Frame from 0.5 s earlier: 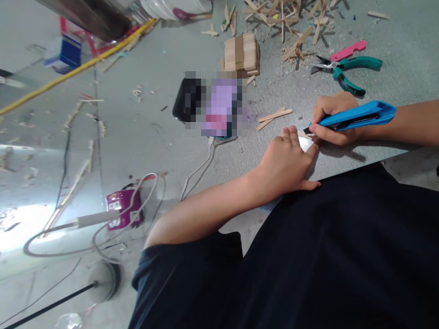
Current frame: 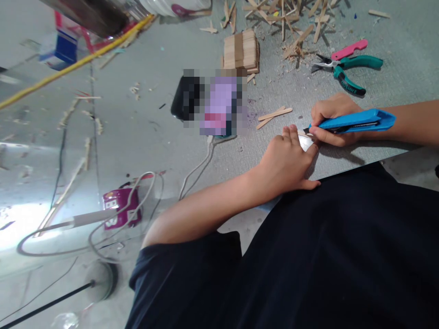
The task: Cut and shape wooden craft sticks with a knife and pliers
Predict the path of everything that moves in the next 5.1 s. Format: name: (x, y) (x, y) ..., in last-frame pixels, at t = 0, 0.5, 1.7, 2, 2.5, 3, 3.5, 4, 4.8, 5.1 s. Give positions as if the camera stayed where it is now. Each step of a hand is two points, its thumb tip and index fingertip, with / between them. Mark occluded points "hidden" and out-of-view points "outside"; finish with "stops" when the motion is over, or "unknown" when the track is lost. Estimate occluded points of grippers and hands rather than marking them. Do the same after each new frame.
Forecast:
blue utility knife: (351, 122) (349, 125) (367, 106) (351, 115) (347, 118) (347, 120) (348, 119) (345, 111) (342, 127) (348, 114)
right hand: (310, 134)/(316, 131) (308, 136)/(318, 132) (313, 123)/(329, 123) (306, 131)/(312, 125) (307, 132)/(310, 127) (307, 134)/(311, 130) (306, 133)/(312, 129) (304, 129)/(311, 127) (301, 137)/(309, 132) (302, 132)/(312, 129)

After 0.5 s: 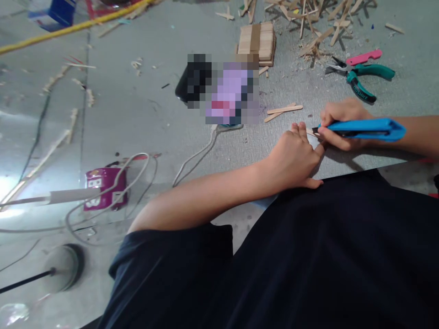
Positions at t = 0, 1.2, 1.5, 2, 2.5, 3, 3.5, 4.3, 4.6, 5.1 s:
blue utility knife: (359, 130) (378, 114) (361, 121) (357, 124) (357, 125) (358, 124) (357, 116) (351, 131) (358, 120) (354, 125)
right hand: (318, 136)/(327, 133) (325, 123)/(339, 126) (316, 131)/(321, 127) (317, 132)/(318, 128) (317, 134)/(320, 131) (316, 132)/(320, 131) (314, 129)/(321, 127) (310, 136)/(318, 132) (311, 132)/(321, 130) (315, 140)/(324, 135)

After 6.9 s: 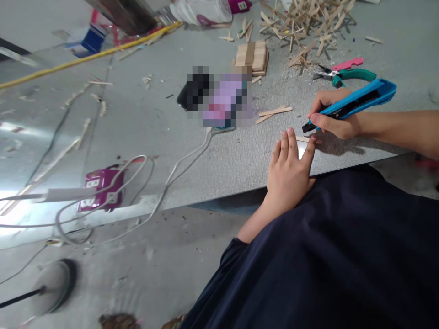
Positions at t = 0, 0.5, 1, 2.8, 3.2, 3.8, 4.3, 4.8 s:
blue utility knife: (350, 104) (355, 97) (349, 109) (339, 123) (338, 114) (343, 114) (343, 122) (342, 122)
wooden craft stick: (302, 139) (311, 139) (307, 145) (307, 152) (305, 149) (297, 147) stops
left hand: (308, 176)/(311, 138) (304, 166)/(306, 137) (308, 164)/(307, 155) unknown
right hand: (305, 119)/(312, 123) (305, 115)/(318, 120) (309, 127)/(317, 130) (304, 141)/(308, 134) (296, 133)/(302, 126) (299, 139)/(306, 135) (302, 143)/(303, 141) (301, 144)/(302, 140)

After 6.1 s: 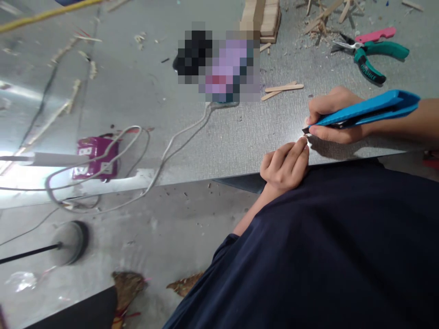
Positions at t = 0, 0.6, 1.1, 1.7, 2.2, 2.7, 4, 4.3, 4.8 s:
blue utility knife: (361, 111) (376, 86) (365, 108) (366, 108) (365, 107) (364, 116) (368, 108) (368, 107) (362, 83)
left hand: (306, 155)/(310, 148) (322, 165)/(310, 151) (322, 168)/(311, 147) (320, 167)/(310, 149) (322, 169)/(312, 147) (320, 166)/(312, 147) (317, 167)/(309, 148) (316, 166)/(309, 148) (315, 162)/(309, 149)
right hand: (311, 131)/(319, 128) (319, 106)/(323, 108) (312, 129)/(315, 127) (312, 129)/(314, 127) (312, 126)/(315, 126) (313, 133)/(320, 132) (312, 127)/(315, 124) stops

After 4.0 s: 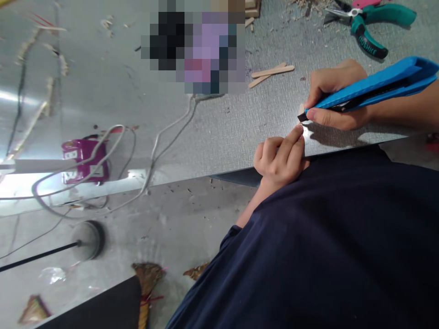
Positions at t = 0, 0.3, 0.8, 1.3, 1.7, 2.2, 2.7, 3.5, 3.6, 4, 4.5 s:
blue utility knife: (368, 89) (368, 88) (362, 57) (358, 88) (361, 87) (368, 74) (363, 83) (362, 77) (361, 82) (352, 63) (346, 51)
left hand: (314, 158)/(305, 138) (312, 156)/(305, 138) (311, 153)/(305, 139) (311, 151)/(306, 138) (319, 158)/(305, 138) (314, 154)/(307, 137) (315, 155)/(307, 138) (308, 150)/(308, 138) (308, 150)/(307, 138) (318, 159)/(305, 138) (316, 156)/(307, 138)
right hand: (306, 115)/(309, 110) (305, 115)/(309, 111) (303, 113)/(311, 110) (308, 115)/(310, 112) (306, 114)/(309, 113) (308, 99)/(314, 99) (307, 113)/(314, 111) (305, 117)/(314, 115) (304, 117)/(313, 115) (299, 105)/(311, 100) (291, 97)/(310, 91)

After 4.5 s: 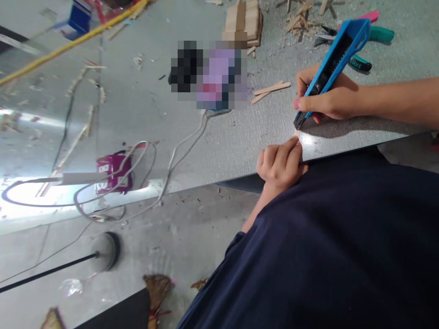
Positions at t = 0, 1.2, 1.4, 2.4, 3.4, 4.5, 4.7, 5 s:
blue utility knife: (332, 68) (339, 71) (338, 71) (334, 67) (341, 85) (345, 108) (345, 107) (349, 111)
left hand: (313, 160)/(305, 144) (316, 164)/(303, 144) (316, 164)/(304, 144) (316, 164)/(303, 143) (304, 159)/(298, 142) (293, 163)/(290, 145) stops
right hand: (288, 109)/(304, 103) (295, 114)/(305, 107) (296, 115)/(304, 109) (289, 104)/(305, 101) (297, 119)/(299, 112) (300, 133)/(301, 131) (297, 133)/(298, 131) (301, 140)/(299, 137)

